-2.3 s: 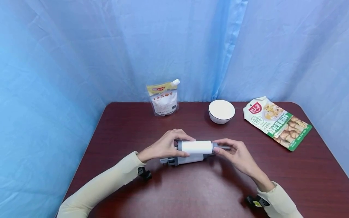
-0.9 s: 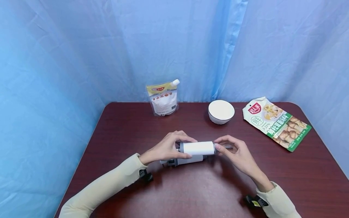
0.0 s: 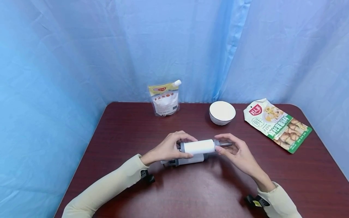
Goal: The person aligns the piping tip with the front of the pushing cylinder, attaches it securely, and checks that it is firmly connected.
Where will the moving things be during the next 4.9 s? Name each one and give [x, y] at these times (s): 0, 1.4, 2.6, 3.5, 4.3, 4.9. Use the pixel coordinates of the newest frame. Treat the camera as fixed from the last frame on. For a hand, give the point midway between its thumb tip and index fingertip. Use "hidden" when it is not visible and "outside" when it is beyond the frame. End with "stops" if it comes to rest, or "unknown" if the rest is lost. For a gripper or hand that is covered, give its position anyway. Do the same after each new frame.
white pushing cylinder with grey collar: [198, 147] [199, 146] [197, 143] [193, 135] [188, 137] [187, 138]
grey piping tip: [220, 145] [220, 144] [217, 140] [211, 133] [205, 135] [205, 136]
left hand: [198, 149] [198, 148] [196, 144] [187, 137] [183, 139] [182, 140]
right hand: [218, 143] [219, 143] [216, 139] [209, 132] [204, 133] [203, 133]

